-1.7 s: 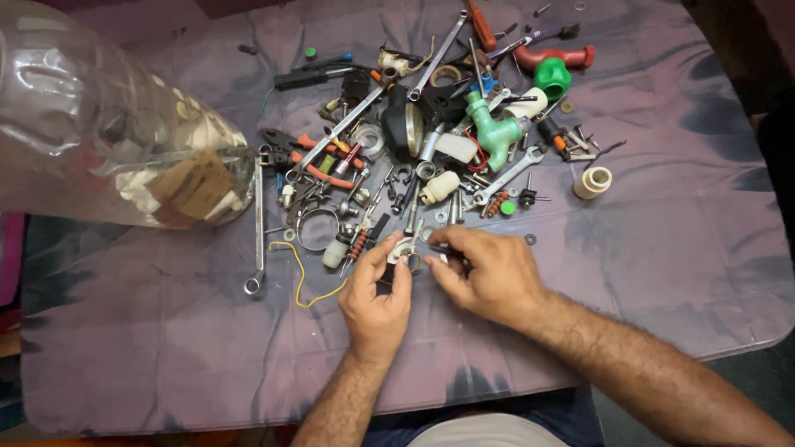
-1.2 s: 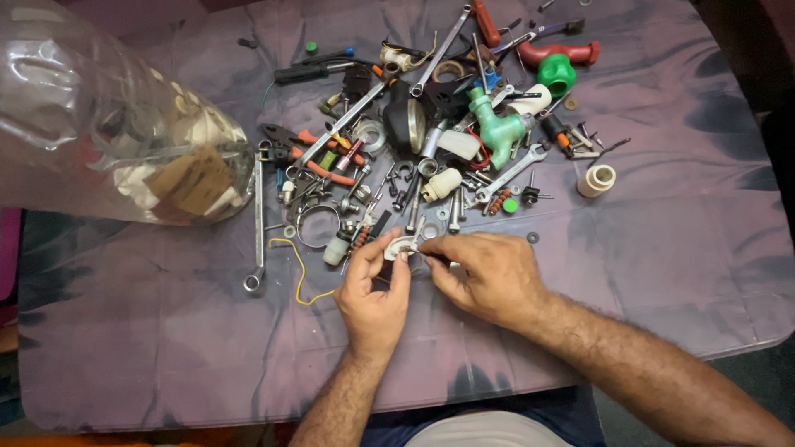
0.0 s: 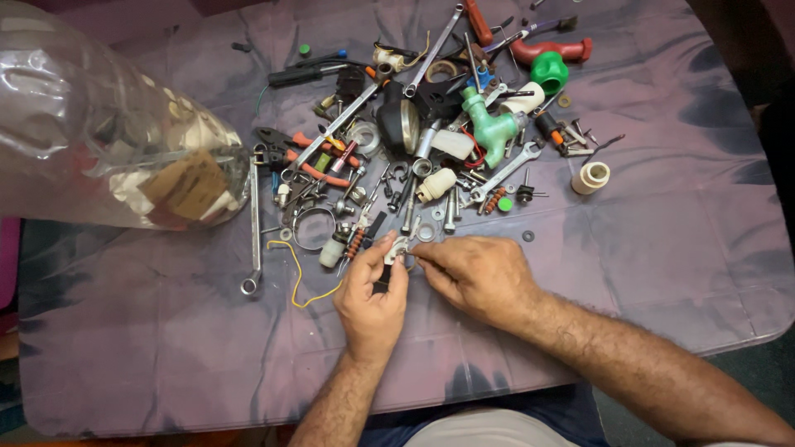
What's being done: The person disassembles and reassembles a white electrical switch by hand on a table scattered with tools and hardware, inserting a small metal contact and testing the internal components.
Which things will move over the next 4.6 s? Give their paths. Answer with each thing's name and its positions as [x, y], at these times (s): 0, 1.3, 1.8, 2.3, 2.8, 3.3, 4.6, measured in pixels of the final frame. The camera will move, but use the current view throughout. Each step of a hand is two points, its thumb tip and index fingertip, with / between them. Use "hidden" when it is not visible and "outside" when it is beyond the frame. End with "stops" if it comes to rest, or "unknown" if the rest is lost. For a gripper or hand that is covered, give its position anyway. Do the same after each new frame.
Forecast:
white switch body: [396, 250] [396, 242] [428, 186] [438, 204] [443, 204] [443, 205] [430, 215]
yellow wire: [298, 304] [403, 285] [409, 286] [414, 286] [420, 291] stops
small black screwdriver: [422, 261] [464, 261] [507, 220] [523, 213] [515, 214] [508, 219] [476, 220]
left hand: [399, 260]/[388, 240] [392, 259]/[374, 233] [418, 197]/[408, 165] [431, 216]/[423, 187] [437, 217]/[429, 189] [438, 218]/[421, 182] [425, 208]/[432, 180]
right hand: [424, 268]/[416, 249] [432, 272]/[439, 231] [467, 228]/[469, 212] [478, 218]/[485, 217] [473, 221]/[485, 225] [467, 227]/[477, 232] [463, 223]/[464, 209]

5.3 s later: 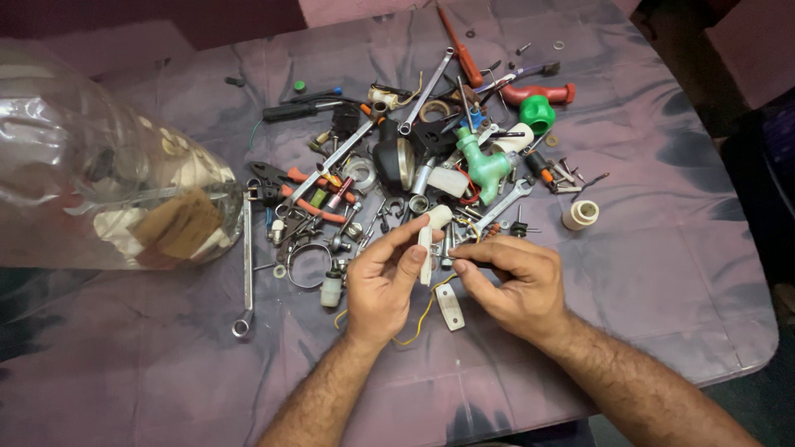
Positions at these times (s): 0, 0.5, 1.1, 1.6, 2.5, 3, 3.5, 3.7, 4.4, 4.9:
small black screwdriver: [475, 262] [473, 263] [468, 261] [452, 257] [455, 259] [474, 263] [468, 263] [468, 264] [452, 259] [476, 249]
left hand: [422, 250]/[425, 218] [433, 259]/[426, 223] [420, 243]/[429, 217] [414, 242]/[431, 218] [428, 252]/[431, 222] [408, 233]/[435, 221] [408, 237]/[432, 223] [408, 237]/[432, 225] [418, 245]/[425, 225] [434, 248]/[436, 221]

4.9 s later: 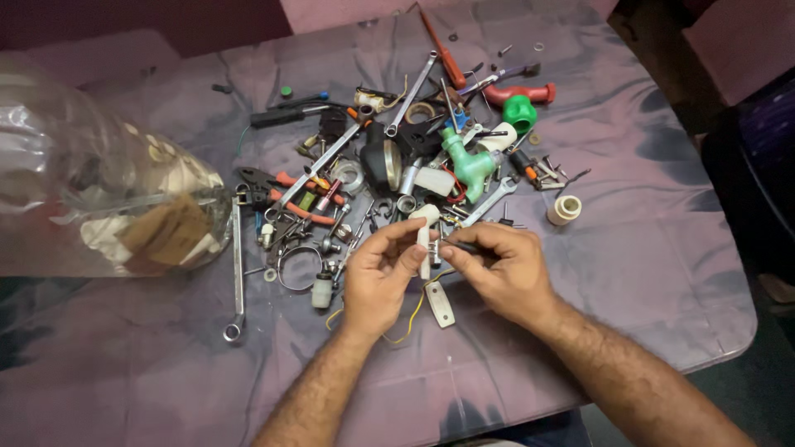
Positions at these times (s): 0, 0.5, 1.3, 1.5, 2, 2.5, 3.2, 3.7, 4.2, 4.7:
white switch body: [424, 251] [427, 250] [408, 235] [404, 230] [406, 230] [416, 237] [423, 240] stops
small black screwdriver: [463, 247] [465, 247] [494, 221] [488, 229] [473, 249] stops
left hand: [422, 247]/[423, 221] [427, 254]/[421, 224] [402, 239]/[395, 211] [395, 235]/[388, 211] [408, 245]/[395, 219] [416, 252]/[407, 224] [420, 253]/[416, 228] [426, 256]/[419, 232] [427, 254]/[418, 225] [424, 255]/[415, 221]
right hand: [447, 250]/[450, 238] [444, 253]/[443, 242] [469, 219]/[476, 200] [452, 229]/[454, 218] [441, 249]/[443, 242] [442, 250]/[443, 251] [445, 250]/[451, 253] [445, 249]/[453, 253] [444, 251]/[446, 252] [442, 255]/[449, 259]

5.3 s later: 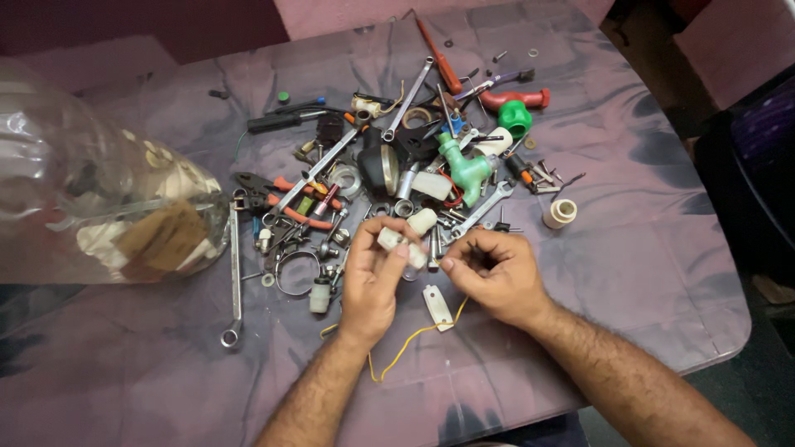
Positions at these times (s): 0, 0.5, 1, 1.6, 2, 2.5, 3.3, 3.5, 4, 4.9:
white switch body: [401, 247] [398, 250] [402, 254] [392, 248] [390, 242] [417, 248] [421, 255] [423, 256] stops
left hand: [403, 248]/[401, 227] [420, 254]/[405, 235] [426, 258]/[409, 242] [415, 251]/[397, 233] [398, 247]/[392, 219] [420, 259]/[411, 214] [430, 268]/[412, 219] [431, 269]/[414, 222] [432, 268]/[416, 227] [436, 271]/[426, 233]

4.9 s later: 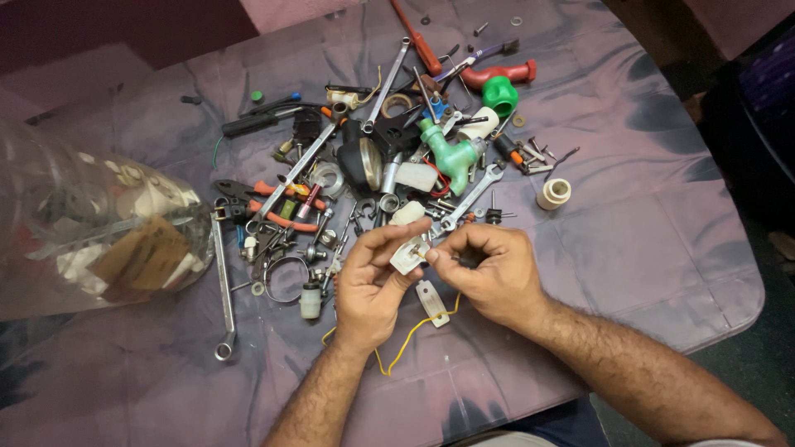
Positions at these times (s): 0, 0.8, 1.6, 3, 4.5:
white switch body: [410, 255] [405, 251] [391, 249] [399, 254] [382, 243]
yellow wire: [407, 339] [403, 339] [396, 333] [388, 362] [387, 346]
small black screwdriver: [470, 256] [464, 256] [461, 257] [443, 261] [417, 249]
left hand: [419, 268]/[405, 229] [418, 263]/[408, 228] [401, 257]/[396, 221] [409, 265]/[406, 227] [393, 250]/[389, 214]
right hand: [437, 255]/[442, 258] [429, 254]/[435, 256] [425, 262]/[425, 234] [426, 263]/[425, 245] [430, 258]/[423, 244]

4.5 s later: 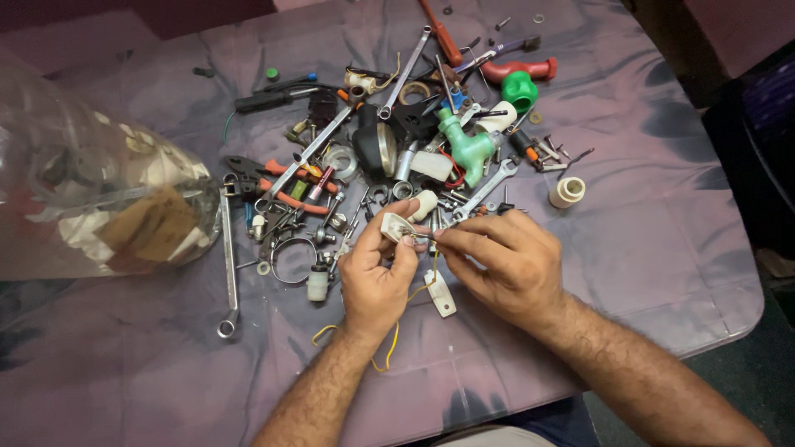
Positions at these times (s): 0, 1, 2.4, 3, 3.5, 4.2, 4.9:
white switch body: [397, 228] [399, 231] [394, 219] [396, 217] [356, 198] [366, 196] [382, 215]
white switch cover plate: [440, 293] [440, 293] [440, 293] [440, 293] [440, 293] [444, 277] [395, 231]
yellow wire: [396, 332] [396, 334] [396, 319] [395, 320] [376, 297] [373, 301] [351, 339]
small black screwdriver: [435, 236] [434, 242] [440, 227] [453, 252] [477, 250] [468, 274] [441, 234]
left hand: [408, 237]/[406, 200] [408, 241]/[407, 203] [403, 227]/[399, 185] [398, 223]/[400, 195] [355, 204]/[360, 175] [355, 202]/[373, 168] [369, 224]/[392, 187]
right hand: [446, 246]/[443, 231] [441, 253]/[444, 234] [447, 233]/[444, 221] [430, 247]/[434, 232] [446, 251]/[438, 242] [453, 309]/[435, 256] [404, 278]/[380, 199]

